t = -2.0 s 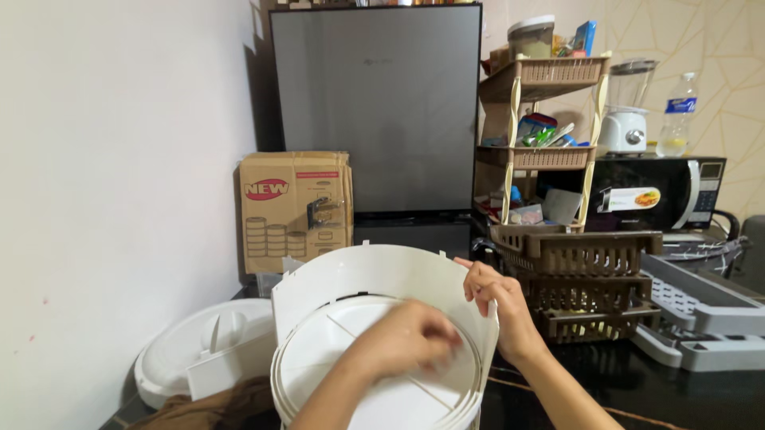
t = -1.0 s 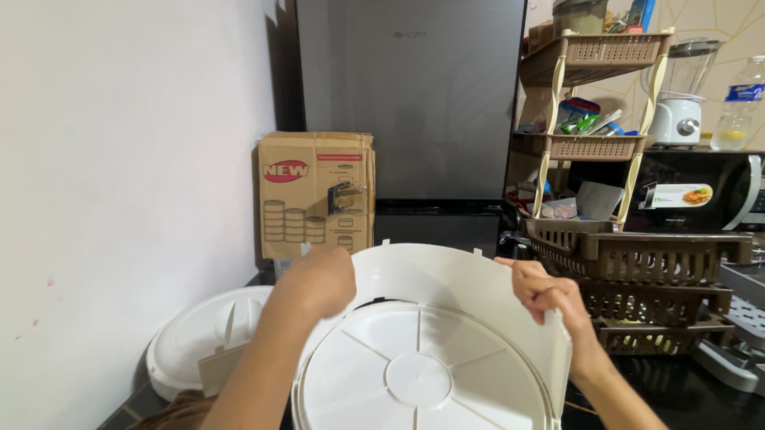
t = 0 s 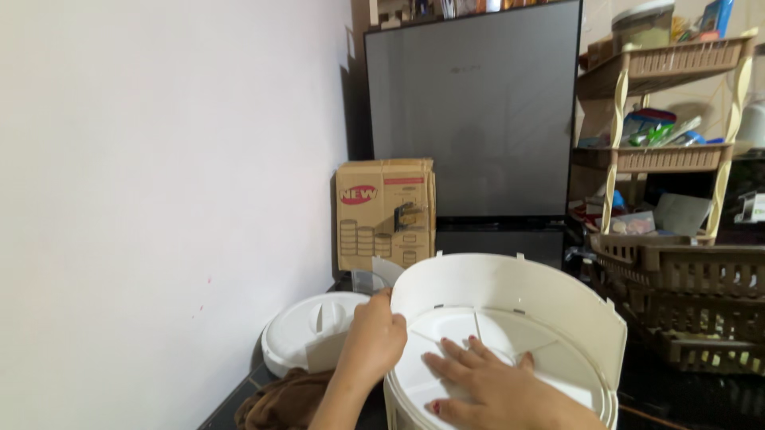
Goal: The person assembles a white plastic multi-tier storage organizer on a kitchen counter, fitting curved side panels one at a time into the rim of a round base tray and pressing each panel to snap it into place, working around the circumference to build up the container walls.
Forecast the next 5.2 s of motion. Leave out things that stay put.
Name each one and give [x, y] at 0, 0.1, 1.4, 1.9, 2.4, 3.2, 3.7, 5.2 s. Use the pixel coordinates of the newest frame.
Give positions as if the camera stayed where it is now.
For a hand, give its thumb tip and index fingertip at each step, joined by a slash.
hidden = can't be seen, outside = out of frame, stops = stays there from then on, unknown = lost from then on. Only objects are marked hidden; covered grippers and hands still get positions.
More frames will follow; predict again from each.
curved white plastic side panel: [504, 283] [510, 285] [514, 284] [507, 276] [498, 265] [424, 278] [419, 287] [410, 312]
round white organizer base with ribbed tray: [496, 376] [501, 379] [508, 385] [511, 381] [507, 372] [498, 351] [492, 356] [492, 369]
left hand: [393, 314]/[394, 292] [398, 315]/[393, 308] [406, 325]/[394, 340] [414, 316]/[396, 296] [456, 325]/[427, 339] [498, 318]/[511, 292] [512, 316]/[522, 292] [517, 336]/[518, 310]
right hand: [446, 410]/[440, 364] [445, 405]/[440, 360] [451, 410]/[445, 364] [455, 396]/[452, 351] [460, 424]/[437, 381] [514, 380]/[520, 348] [519, 390]/[535, 358] [558, 361]/[557, 310]

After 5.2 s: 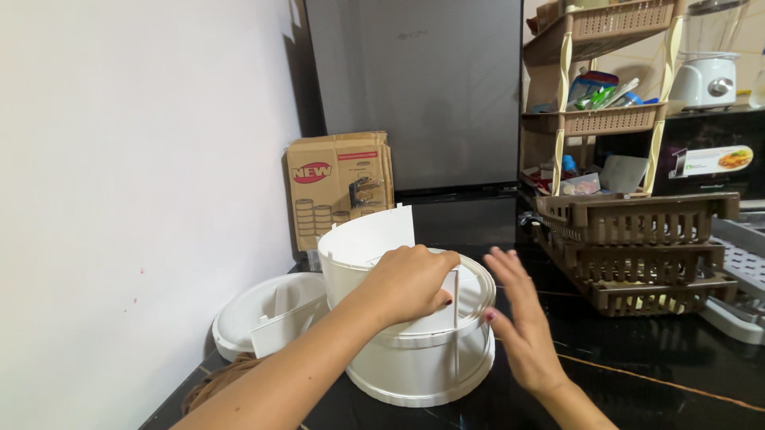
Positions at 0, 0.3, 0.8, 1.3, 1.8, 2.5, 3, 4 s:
curved white plastic side panel: [341, 284] [347, 285] [359, 296] [367, 294] [359, 297] [362, 294] [363, 291] [395, 296]
left hand: [444, 299]/[446, 274] [455, 300]/[458, 260] [388, 320]/[387, 294] [389, 319]/[412, 277] [372, 319]/[400, 275] [378, 320]/[400, 283] [379, 318]/[399, 289] [365, 301]/[377, 270]
right hand: [480, 319]/[483, 271] [454, 324]/[454, 317] [460, 321]/[453, 324] [463, 317]/[462, 325] [463, 314]/[464, 332] [455, 334]/[452, 319] [449, 339]/[446, 320] [500, 302]/[487, 302]

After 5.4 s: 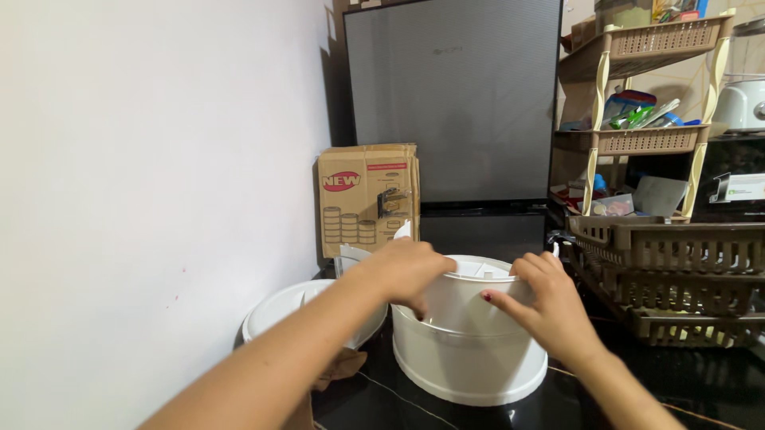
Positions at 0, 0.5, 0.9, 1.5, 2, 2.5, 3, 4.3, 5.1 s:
curved white plastic side panel: [452, 303] [447, 309] [450, 309] [453, 309] [448, 307] [448, 309] [451, 310] [476, 316] [512, 321]
left hand: [423, 316]/[449, 280] [418, 309]/[449, 286] [417, 313]/[442, 293] [424, 319]/[440, 293] [413, 313]/[418, 284] [410, 310]/[421, 285] [412, 314]/[420, 284] [393, 293]/[415, 282] [392, 300]/[427, 291]
right hand: [481, 296]/[513, 284] [485, 299]/[515, 289] [484, 301]/[512, 288] [484, 301]/[506, 280] [499, 304]/[508, 270] [480, 307]/[507, 279] [483, 310]/[510, 282] [487, 305]/[493, 261] [452, 339]/[446, 286]

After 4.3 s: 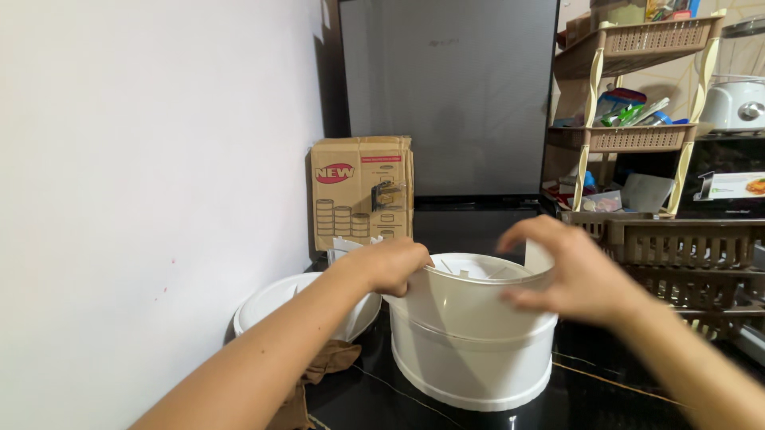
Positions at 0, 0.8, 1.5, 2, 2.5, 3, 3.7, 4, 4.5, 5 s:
curved white plastic side panel: [483, 308] [522, 313] [514, 296] [525, 289] [520, 287] [524, 287] [534, 274] [538, 263] [525, 286] [534, 284]
round white organizer base with ribbed tray: [472, 338] [472, 338] [472, 338] [470, 324] [461, 323] [458, 325] [461, 333] [455, 328] [455, 333] [468, 331]
left hand: [399, 284]/[421, 273] [399, 291]/[434, 282] [401, 292]/[406, 270] [406, 289]/[410, 286] [402, 303]/[407, 300] [402, 300]/[405, 301] [412, 310]/[408, 317] [410, 308]/[409, 311] [398, 307]/[400, 304] [409, 289]/[397, 244]
right hand: [499, 297]/[505, 252] [461, 330]/[456, 277] [497, 321]/[507, 277] [492, 316]/[511, 274] [495, 315]/[512, 275] [494, 313]/[510, 270] [488, 326]/[482, 277] [484, 324]/[477, 271] [530, 310]/[522, 261] [520, 318]/[516, 271]

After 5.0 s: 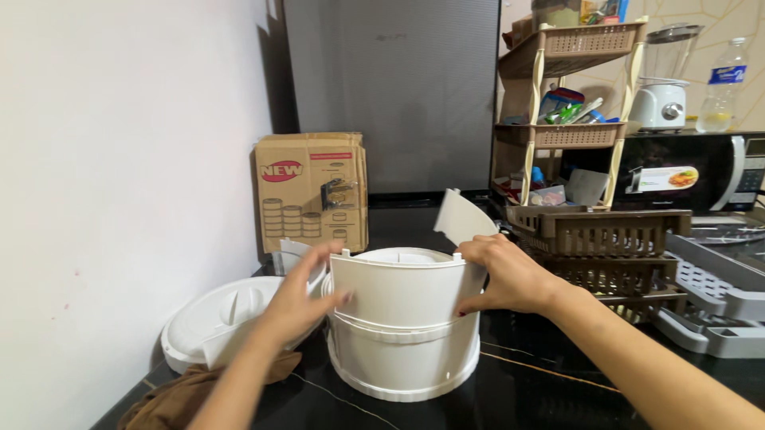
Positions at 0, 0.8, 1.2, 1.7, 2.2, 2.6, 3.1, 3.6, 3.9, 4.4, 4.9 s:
curved white plastic side panel: [473, 281] [460, 283] [465, 290] [471, 293] [465, 288] [495, 302] [494, 268] [530, 280] [544, 284] [515, 251] [499, 277]
round white organizer base with ribbed tray: [403, 331] [403, 331] [403, 331] [403, 331] [403, 331] [403, 331] [405, 316] [409, 300] [410, 285] [408, 295] [422, 349]
left hand: [353, 293]/[342, 248] [421, 325]/[425, 289] [353, 302]/[371, 282] [363, 296]/[379, 286] [357, 298]/[375, 286] [333, 346]/[362, 298] [362, 370]/[357, 355] [361, 360]/[339, 352] [364, 347]/[344, 353] [376, 342]/[362, 339] [391, 311]/[402, 306]
right hand: [461, 314]/[457, 270] [433, 314]/[449, 269] [437, 316]/[451, 277] [443, 317]/[465, 286] [441, 314]/[473, 277] [469, 345]/[488, 302] [387, 347]/[416, 301] [435, 365]/[456, 364] [440, 364]/[458, 366] [389, 344]/[418, 322] [428, 289]/[435, 254]

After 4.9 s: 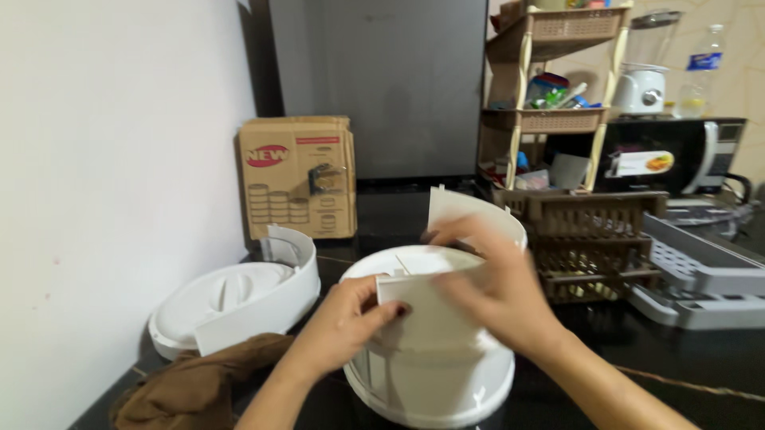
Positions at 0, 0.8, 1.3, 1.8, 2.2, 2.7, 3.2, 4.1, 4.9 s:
curved white plastic side panel: [508, 269] [515, 263] [537, 286] [535, 288] [526, 292] [515, 270] [502, 269] [501, 275] [498, 277]
round white organizer base with ribbed tray: [429, 343] [414, 333] stops
left hand: [400, 307]/[410, 300] [398, 308]/[403, 304] [405, 315]/[405, 315] [409, 320]/[413, 318] [409, 315]/[412, 311] [406, 310]/[406, 314] [404, 310]/[411, 312] [408, 312]/[412, 305] [411, 327]/[415, 314]
right hand: [441, 283]/[446, 247] [533, 251]/[541, 235] [560, 278]/[556, 274] [432, 347]/[421, 284] [478, 346]/[473, 278] [472, 337]/[480, 280] [462, 338]/[476, 283] [460, 344]/[476, 284] [469, 311]/[487, 276]

